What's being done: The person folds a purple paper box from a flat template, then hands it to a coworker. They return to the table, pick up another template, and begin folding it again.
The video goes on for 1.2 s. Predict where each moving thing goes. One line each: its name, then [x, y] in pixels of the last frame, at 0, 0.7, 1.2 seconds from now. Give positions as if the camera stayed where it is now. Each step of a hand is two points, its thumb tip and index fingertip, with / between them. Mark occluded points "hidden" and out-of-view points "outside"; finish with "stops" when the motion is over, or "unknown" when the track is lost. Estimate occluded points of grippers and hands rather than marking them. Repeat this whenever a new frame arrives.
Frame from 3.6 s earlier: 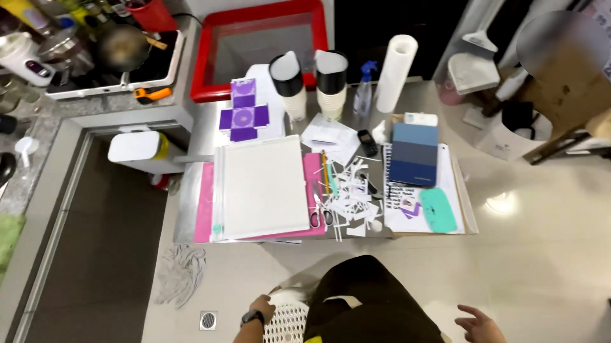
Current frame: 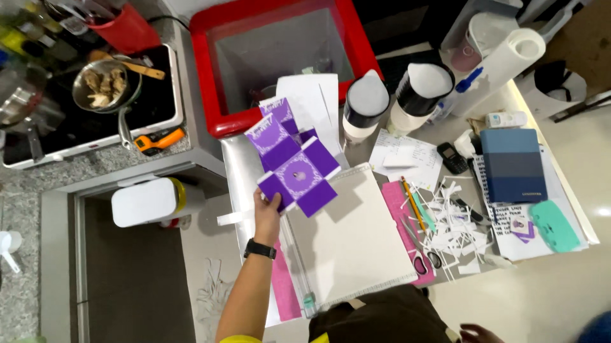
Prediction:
purple paper box template: [297, 174] [341, 230] [339, 229]
left hand: [277, 194]/[269, 184] [351, 262]/[348, 249] [371, 250]/[373, 228]
right hand: [467, 332]/[456, 321] [421, 281]/[417, 270] [404, 281]/[398, 271]

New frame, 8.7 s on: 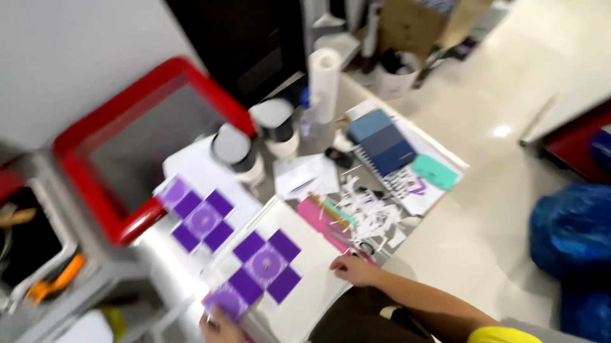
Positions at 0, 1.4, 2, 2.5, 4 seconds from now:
purple paper box template: [264, 266] [228, 254] [239, 246] [233, 247] [233, 247]
left hand: [212, 304]/[209, 307] [171, 261]/[172, 254] [195, 217]/[173, 218] [193, 203]/[188, 192] [263, 314]/[234, 311]

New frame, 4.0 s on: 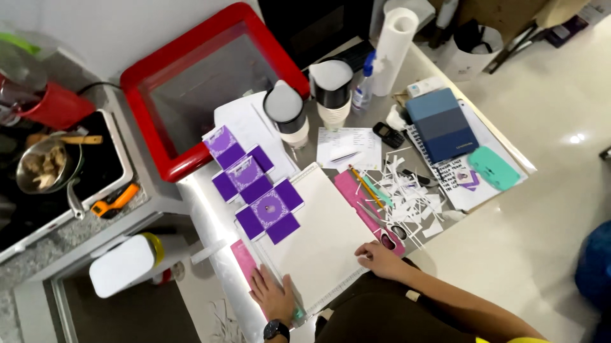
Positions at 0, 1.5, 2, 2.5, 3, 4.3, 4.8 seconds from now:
left hand: [285, 274]/[259, 265] [576, 138]/[563, 133] outside outside outside outside outside
right hand: [359, 258]/[356, 256] outside outside outside outside outside unknown

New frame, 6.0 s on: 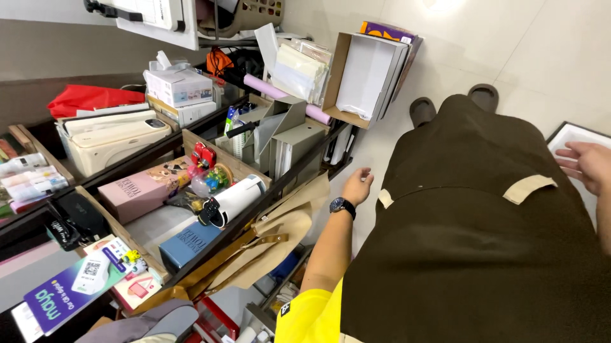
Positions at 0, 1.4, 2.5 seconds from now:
left hand: [371, 175]/[369, 170] [399, 327]/[404, 322] outside
right hand: [569, 142]/[564, 143] [377, 189]/[385, 186] outside

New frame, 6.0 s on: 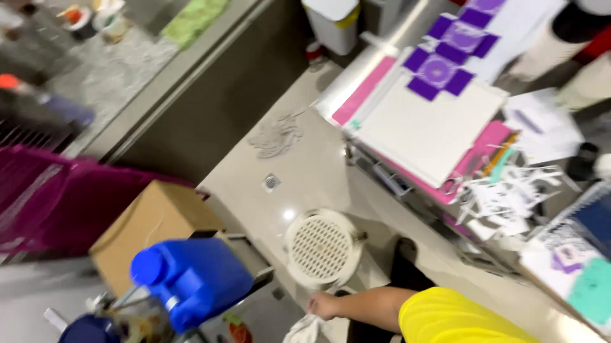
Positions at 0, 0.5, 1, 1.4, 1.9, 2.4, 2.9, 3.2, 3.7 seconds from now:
purple paper box template: [437, 70] [437, 70] [437, 70] [434, 78] [426, 75] [413, 106] [406, 107] stops
yellow pencil: [499, 155] [499, 155] [499, 155] [499, 155] [499, 155] [499, 155] [499, 155] [488, 157] [492, 179]
right hand: [309, 300]/[305, 305] [415, 205]/[407, 203] [495, 180]/[494, 177] [445, 174]/[446, 168] [418, 223]/[415, 218] [447, 219]/[454, 218] [474, 172]/[483, 171] [478, 174]/[491, 174] [475, 164]/[477, 163]

